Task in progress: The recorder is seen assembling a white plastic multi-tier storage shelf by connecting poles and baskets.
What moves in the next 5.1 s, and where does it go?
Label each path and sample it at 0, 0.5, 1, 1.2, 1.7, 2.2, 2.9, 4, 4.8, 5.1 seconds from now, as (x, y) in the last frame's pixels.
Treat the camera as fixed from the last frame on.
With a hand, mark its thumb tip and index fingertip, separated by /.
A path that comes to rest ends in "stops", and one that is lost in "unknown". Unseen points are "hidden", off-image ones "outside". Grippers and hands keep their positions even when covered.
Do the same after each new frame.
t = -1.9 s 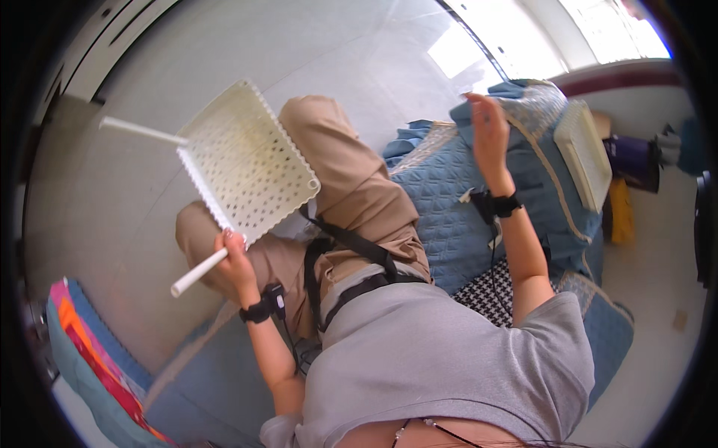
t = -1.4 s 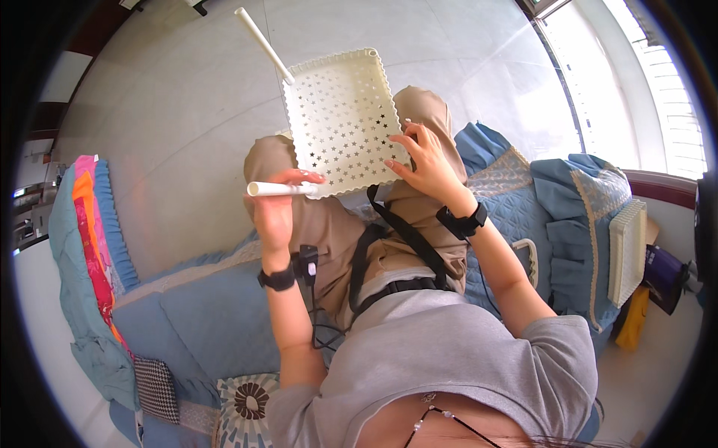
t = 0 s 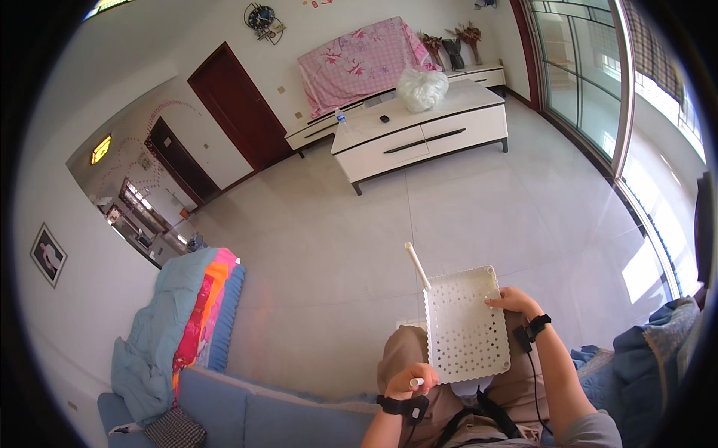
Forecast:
white plastic wheeled shelf: (466, 326) (467, 325) (465, 324) (465, 322) (492, 321) (487, 323) (485, 298) (487, 312) (496, 311) (495, 313)
white plastic pole: (417, 382) (422, 366) (415, 358) (405, 354) (410, 322) (445, 388) (458, 405) (418, 340) (483, 369) (465, 359)
white plastic pole: (417, 265) (417, 264) (418, 261) (421, 257) (527, 251) (490, 243) (464, 215) (508, 221) (518, 217) (514, 217)
left hand: (414, 388)/(424, 390) (423, 377)/(432, 375) (433, 354)/(433, 358) (420, 345)/(423, 348) (414, 305)/(418, 309) (463, 392)/(466, 388) (460, 395)/(466, 399) (423, 317)/(431, 310) (459, 362)/(468, 350) (456, 351)/(456, 341)
right hand: (490, 300)/(494, 300) (496, 298)/(499, 302) (498, 295)/(501, 299) (500, 296)/(503, 300) (519, 339)/(521, 324) (528, 302)/(525, 296) (525, 262)/(519, 257) (518, 321)/(513, 315) (532, 313)/(525, 315) (531, 315)/(525, 317)

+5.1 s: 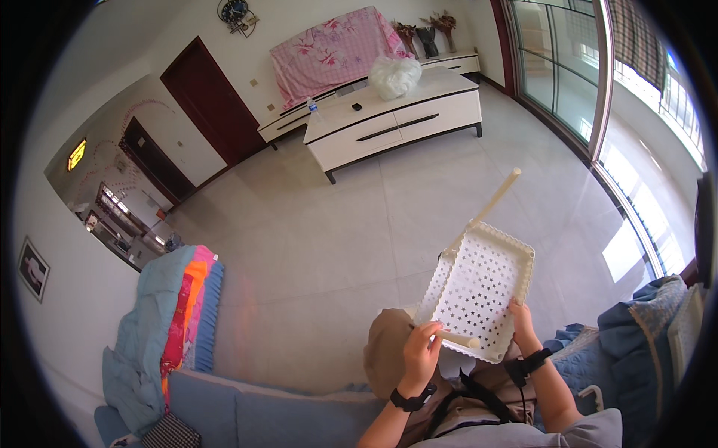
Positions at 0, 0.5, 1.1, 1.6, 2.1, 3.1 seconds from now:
white plastic pole: (453, 338) (447, 347) (457, 322) (445, 312) (441, 342) hidden
white plastic pole: (495, 197) (490, 200) (481, 200) (466, 215) (438, 216) (426, 211)
left hand: (443, 332)/(442, 321) (433, 333)/(439, 323) (448, 317)/(445, 310) (440, 320)/(438, 314) (431, 331)/(434, 323) (425, 323)/(428, 311)
right hand: (515, 295)/(509, 297) (514, 297)/(510, 299) (511, 297)/(504, 297) (504, 319)/(509, 314) (446, 353)/(451, 311) unknown

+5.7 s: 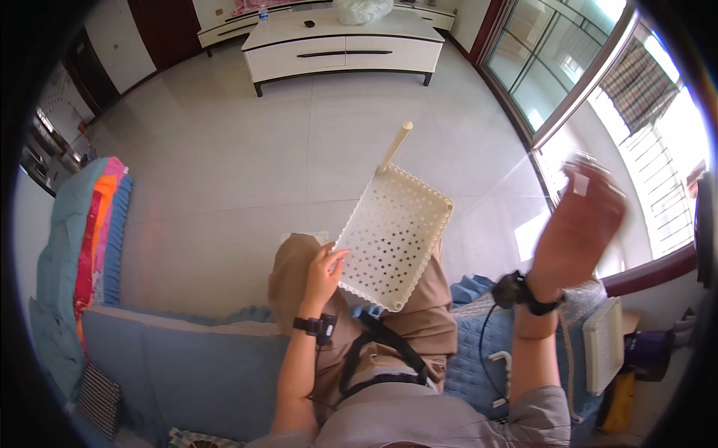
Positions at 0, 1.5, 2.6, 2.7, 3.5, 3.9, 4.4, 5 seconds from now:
white plastic wheeled shelf: (392, 237) (393, 246) (351, 211) (350, 213) (352, 237) (355, 232) (356, 218) (359, 216)
white plastic pole: (395, 146) (409, 180) (464, 244) (463, 244) (472, 267) (475, 279) (463, 254) (459, 247)
left hand: (344, 257)/(351, 249) (348, 258)/(357, 252) (375, 299)/(375, 297) (379, 302)/(379, 299) (389, 322)/(402, 297) (374, 318)/(392, 289) (363, 303)/(381, 274) (371, 299)/(387, 270)
right hand: (601, 216)/(612, 181) (446, 180)/(439, 172) (471, 258)/(478, 251) (470, 257)/(478, 249) (473, 240)/(466, 253) (471, 239)/(469, 260) (464, 240)/(459, 256) (460, 240)/(459, 243)

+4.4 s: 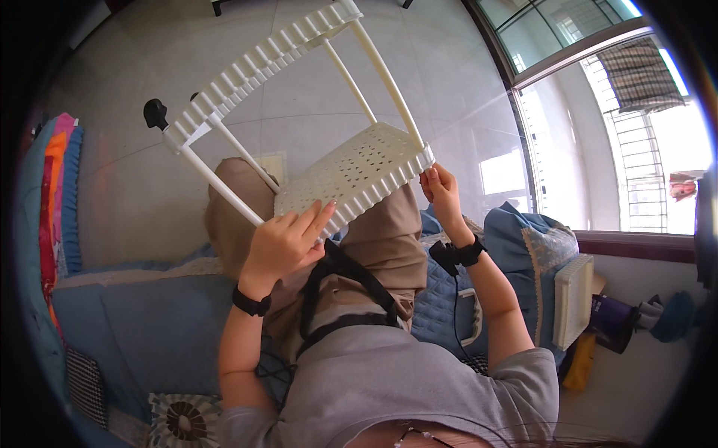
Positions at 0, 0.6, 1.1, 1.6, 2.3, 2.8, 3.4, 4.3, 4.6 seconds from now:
white plastic wheeled shelf: (305, 134) (310, 132) (289, 131) (297, 135) (288, 136) (298, 165) (310, 152) (306, 154) (304, 156)
white plastic pole: (432, 179) (426, 171) (419, 204) (416, 196) (410, 223) (422, 288) (436, 255) (417, 226) (415, 222)
left hand: (316, 235)/(336, 200) (325, 230)/(343, 195) (289, 231)/(291, 197) (305, 234)/(306, 201) (387, 154)/(367, 156) (381, 227)/(346, 233) (390, 203)/(358, 215) (396, 182)/(372, 192) (397, 181)/(371, 191)
right hand: (434, 163)/(427, 181) (428, 163)/(426, 167) (416, 169)/(425, 200) (410, 193)/(418, 203) (412, 224)/(412, 215) (403, 258)/(404, 290) (403, 244)/(411, 243) (414, 218)/(424, 226) (416, 213)/(424, 220)

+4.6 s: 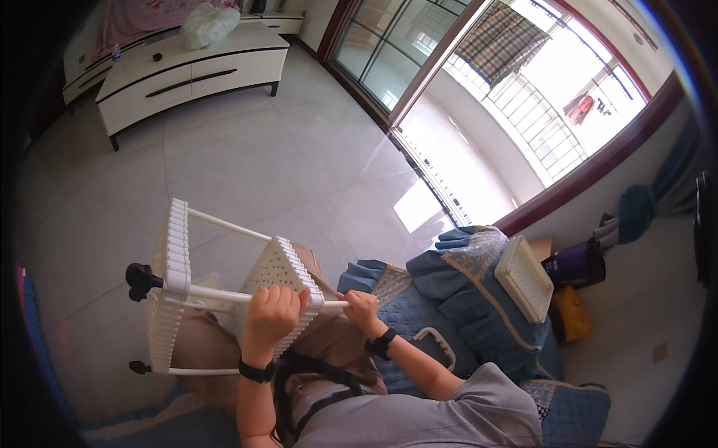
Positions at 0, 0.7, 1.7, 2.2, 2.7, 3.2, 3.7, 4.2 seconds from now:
white plastic wheeled shelf: (228, 291) (215, 296) (215, 295) (219, 296) (218, 295) (212, 298) (221, 304) (225, 290)
white plastic pole: (344, 305) (343, 297) (348, 307) (340, 293) (335, 289) (336, 287) (438, 256) (533, 288)
left hand: (306, 287)/(289, 304) (283, 274)/(268, 295) (284, 271)/(270, 292) (279, 263)/(265, 284) (286, 255)/(272, 272) (275, 254)/(261, 274) (258, 261)/(247, 280) (262, 253)/(249, 270)
right hand: (341, 297)/(351, 299) (346, 295)/(355, 291) (347, 293)/(364, 307) (341, 294)/(350, 294) (340, 285)/(344, 297) (342, 290)/(351, 292) (440, 256)/(441, 249) (541, 286)/(541, 284)

